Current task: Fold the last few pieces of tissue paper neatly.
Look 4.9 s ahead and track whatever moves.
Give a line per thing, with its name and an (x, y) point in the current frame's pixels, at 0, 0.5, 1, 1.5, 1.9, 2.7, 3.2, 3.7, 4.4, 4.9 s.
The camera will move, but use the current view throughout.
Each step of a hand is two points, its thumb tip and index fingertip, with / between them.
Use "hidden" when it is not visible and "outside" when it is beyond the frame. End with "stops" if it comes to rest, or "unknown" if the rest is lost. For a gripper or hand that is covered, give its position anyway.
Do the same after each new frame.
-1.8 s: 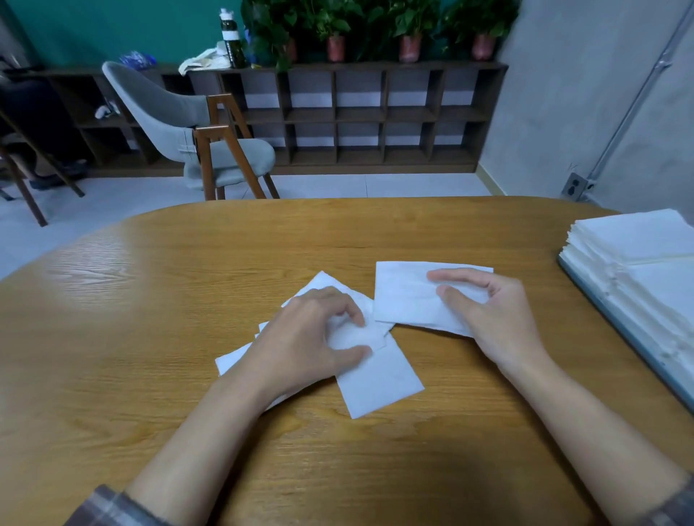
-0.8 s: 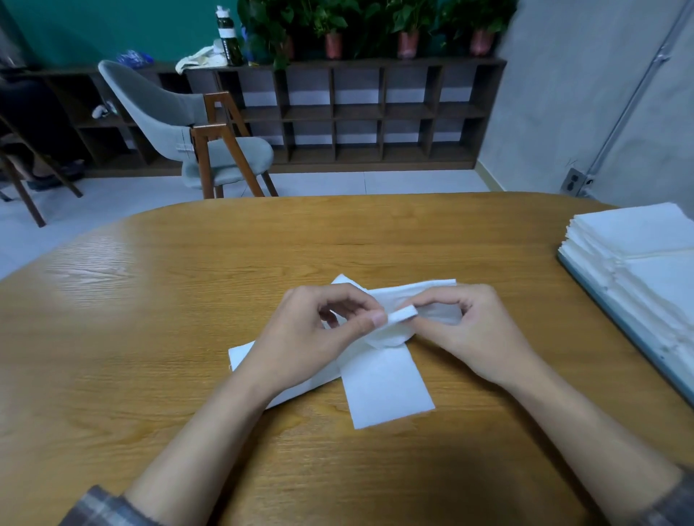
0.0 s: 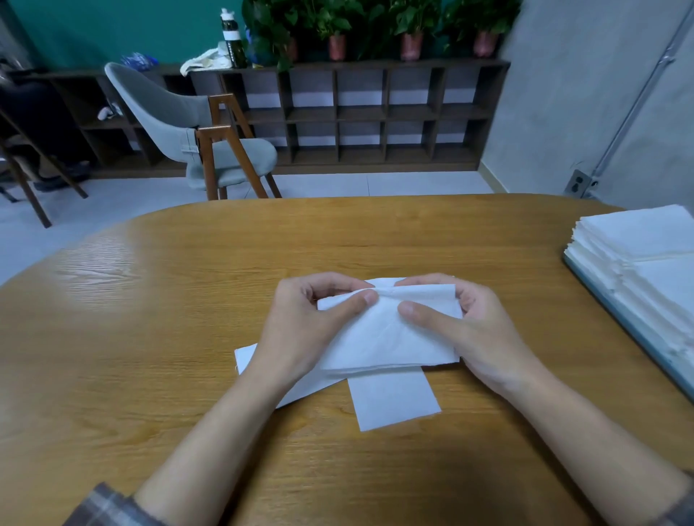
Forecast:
stack of folded white tissues: (396, 323) (398, 323) (429, 294) (427, 276) (420, 293) (396, 316) (393, 310) (435, 293) (418, 297) (403, 330)
white tissue sheet: hidden hidden (375, 329) (378, 313) (387, 315) (391, 316) (393, 310) hidden hidden hidden
white tissue sheet: (391, 392) (391, 392) (391, 392) (391, 392) (391, 392) (391, 392) (391, 392) (393, 384) (403, 381) (382, 328)
left hand: (370, 295)/(370, 296) (372, 288)/(363, 267) (388, 335)/(376, 301) (372, 315)/(386, 310) (386, 311)/(387, 278) (374, 295)/(359, 257) (359, 286)/(357, 279) (389, 366)/(401, 348) (400, 363)/(390, 356) (379, 307)/(368, 281)
right hand: (400, 310)/(401, 292) (415, 293)/(412, 274) (445, 287)/(431, 273) (451, 294)/(430, 256) (406, 311)/(402, 306) (430, 279)/(407, 288) (425, 294)/(418, 253) (454, 290)/(436, 272) (428, 275)/(414, 276) (410, 312)/(401, 297)

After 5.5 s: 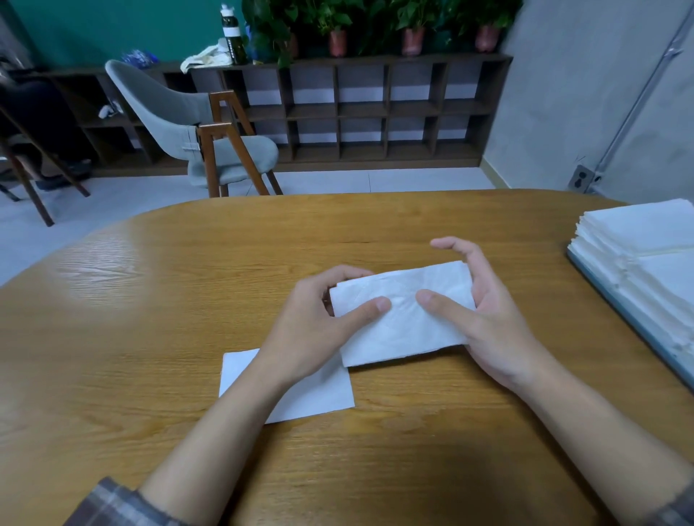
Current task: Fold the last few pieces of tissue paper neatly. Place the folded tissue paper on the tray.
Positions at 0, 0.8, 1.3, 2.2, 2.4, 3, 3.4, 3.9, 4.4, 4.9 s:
stack of folded white tissues: (403, 313) (416, 302) (418, 312) (389, 339) (389, 338) (396, 312) (405, 310) (521, 273) outside outside
white tissue sheet: (298, 390) (318, 382) (364, 355) (386, 341) (388, 338) hidden hidden hidden hidden hidden
left hand: (387, 301)/(380, 285) (354, 333)/(369, 307) (395, 319)/(390, 279) (397, 321)/(386, 273) (399, 325)/(384, 268) (364, 286)/(365, 267) (378, 315)/(380, 291) (480, 285)/(476, 245) (690, 263)/(675, 222) outside/(681, 261)
right hand: (421, 296)/(433, 244) (428, 298)/(415, 287) (397, 315)/(396, 324) (398, 314)/(387, 313) (400, 310)/(389, 312) (409, 311)/(401, 278) (420, 311)/(411, 278) (550, 279)/(540, 231) outside outside

